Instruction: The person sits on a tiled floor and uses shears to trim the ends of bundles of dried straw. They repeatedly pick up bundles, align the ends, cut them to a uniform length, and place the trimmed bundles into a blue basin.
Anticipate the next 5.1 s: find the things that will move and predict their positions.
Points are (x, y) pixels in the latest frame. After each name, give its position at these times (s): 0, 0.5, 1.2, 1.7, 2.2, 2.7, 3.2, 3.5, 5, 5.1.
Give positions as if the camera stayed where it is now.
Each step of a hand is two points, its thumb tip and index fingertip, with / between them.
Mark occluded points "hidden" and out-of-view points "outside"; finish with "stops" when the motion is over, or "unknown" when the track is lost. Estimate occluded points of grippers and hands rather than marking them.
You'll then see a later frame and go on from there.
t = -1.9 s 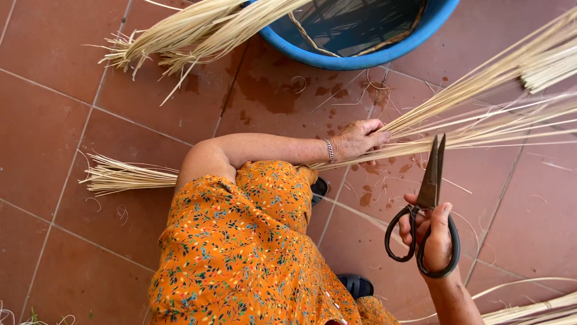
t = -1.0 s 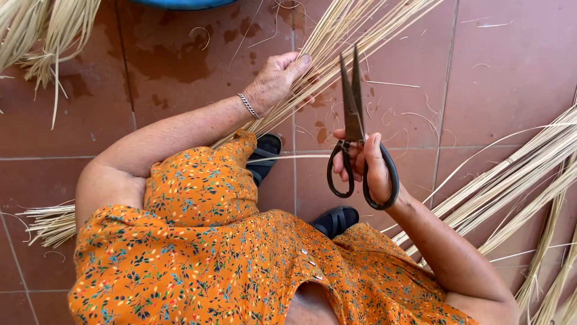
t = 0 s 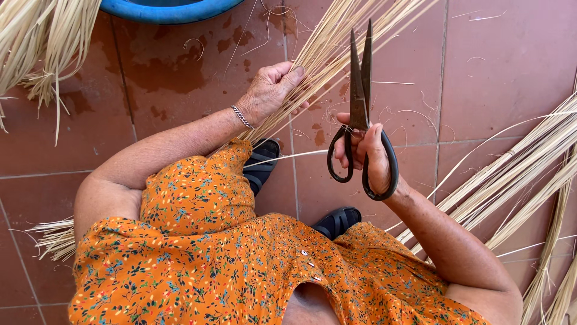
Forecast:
black-handled metal shears: (360, 124) (353, 127) (366, 129) (354, 135) (348, 133) (375, 119) (433, 101) (434, 103) (353, 142) (350, 143)
thick bundle of dried straw: (298, 88) (299, 90) (292, 88) (293, 87) (298, 88) (296, 88) (297, 97) (295, 100) (295, 97) (294, 95)
left hand: (301, 71)/(309, 81) (303, 76)/(310, 84) (299, 72)/(307, 80) (298, 71)/(308, 78) (306, 89)/(312, 74) (298, 93)/(301, 85) (297, 99)/(300, 93) (297, 100)/(300, 95) (299, 91)/(301, 88) (299, 91)/(301, 88)
right hand: (380, 124)/(340, 116) (364, 133)/(338, 119) (378, 134)/(350, 122) (371, 137)/(336, 131) (355, 141)/(340, 128) (388, 128)/(361, 115) (458, 113)/(410, 92) (459, 106)/(411, 99) (373, 142)/(335, 141) (372, 142)/(331, 142)

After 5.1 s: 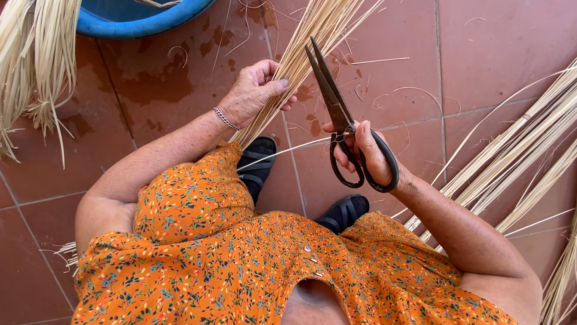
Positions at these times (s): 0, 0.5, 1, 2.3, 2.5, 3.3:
black-handled metal shears: (343, 125) (345, 125) (339, 126) (395, 103) (400, 109) (427, 108)
thick bundle of dried straw: (282, 84) (284, 84) (280, 81) (293, 103) (301, 123) (238, 113)
left hand: (286, 79)/(288, 76) (288, 81)/(287, 74) (288, 79)/(284, 71) (296, 105)/(302, 87) (291, 129)/(294, 87) (210, 168)/(200, 144)
right hand: (365, 121)/(325, 127) (366, 118)/(324, 128) (363, 116)/(317, 132) (382, 106)/(377, 100) (388, 113)/(384, 106) (411, 110)/(409, 101)

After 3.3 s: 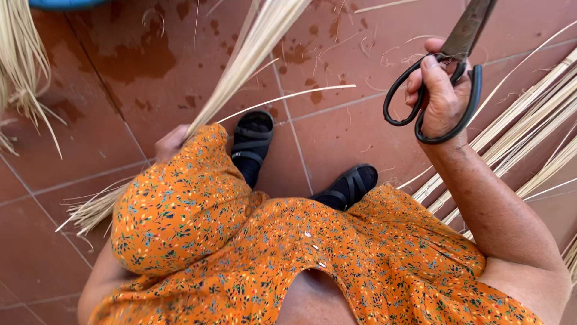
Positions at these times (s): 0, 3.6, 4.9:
black-handled metal shears: (453, 54) (525, 235) (409, 159)
thick bundle of dried straw: (230, 81) hidden outside
left hand: (206, 145)/(191, 119) outside (461, 90)/(442, 100)
right hand: (432, 60)/(430, 48) (519, 216)/(564, 228) (385, 156)/(409, 145)

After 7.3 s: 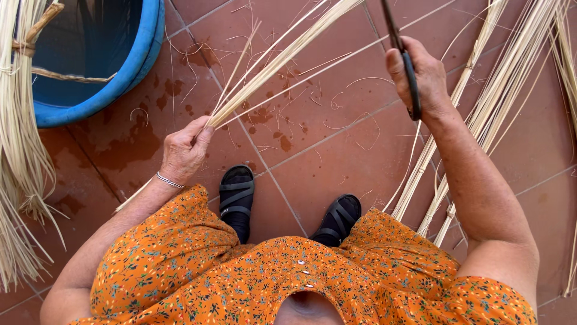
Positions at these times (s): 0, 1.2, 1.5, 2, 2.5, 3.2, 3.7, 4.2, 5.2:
black-handled metal shears: (398, 45) (452, 114) (440, 113) (343, 83) (291, 79) (306, 64) (327, 56) (338, 55) (328, 64)
thin bundle of dried straw: (248, 90) (214, 84) (223, 93) (235, 103) (252, 103) (266, 79) (287, 69) (300, 70) (301, 74)
left hand: (212, 128)/(211, 115) (188, 116)/(190, 117) (201, 121)/(200, 121) (215, 126)/(224, 122) (234, 126)/(251, 116) unknown
right hand: (386, 53)/(392, 44) (437, 102)/(445, 126) (430, 109)/(436, 123) (349, 79)/(341, 85) (275, 68)/(277, 70) (286, 48)/(292, 49) (311, 39)/(316, 42) (327, 37)/(332, 47) (309, 52)/(316, 55)

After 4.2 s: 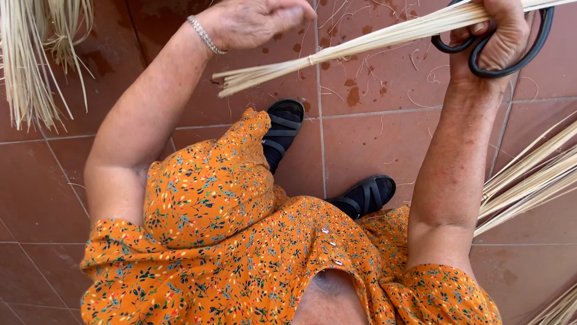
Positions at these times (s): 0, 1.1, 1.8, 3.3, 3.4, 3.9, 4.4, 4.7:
black-handled metal shears: (491, 27) (486, 37) (480, 3) (495, 64) (511, 58) (426, 25) (478, 26) (427, 19)
thin bundle of dried straw: (428, 24) (440, 35) (368, 25) outside outside outside outside outside
right hand: outside/(491, 11) (473, 9)/(478, 18) outside (477, 98)/(504, 64) (482, 99)/(513, 50) (396, 73)/(453, 13) (424, 48)/outside (392, 72)/(457, 3)

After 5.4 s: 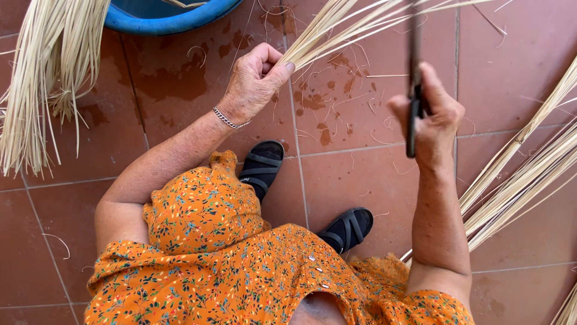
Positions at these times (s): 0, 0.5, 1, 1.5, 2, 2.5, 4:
black-handled metal shears: (414, 86) (362, 89) (404, 102) (360, 88) (350, 80) (323, 88) (468, 66)
thin bundle of dried straw: (311, 43) (312, 46) (302, 36) (309, 71) (319, 101) (322, 83) (310, 72)
left hand: (290, 65)/(284, 67) (292, 68)/(288, 73) (267, 69)/(271, 72) (244, 113)/(245, 120) (231, 158)/(237, 150) (301, 119)/(301, 114) (256, 118)/(256, 128)
right hand: (388, 97)/(419, 61) (346, 116)/(377, 76) (415, 119)/(388, 104) (366, 93)/(352, 104) (345, 85)/(341, 97) (321, 100)/(317, 107) (497, 78)/(452, 52)

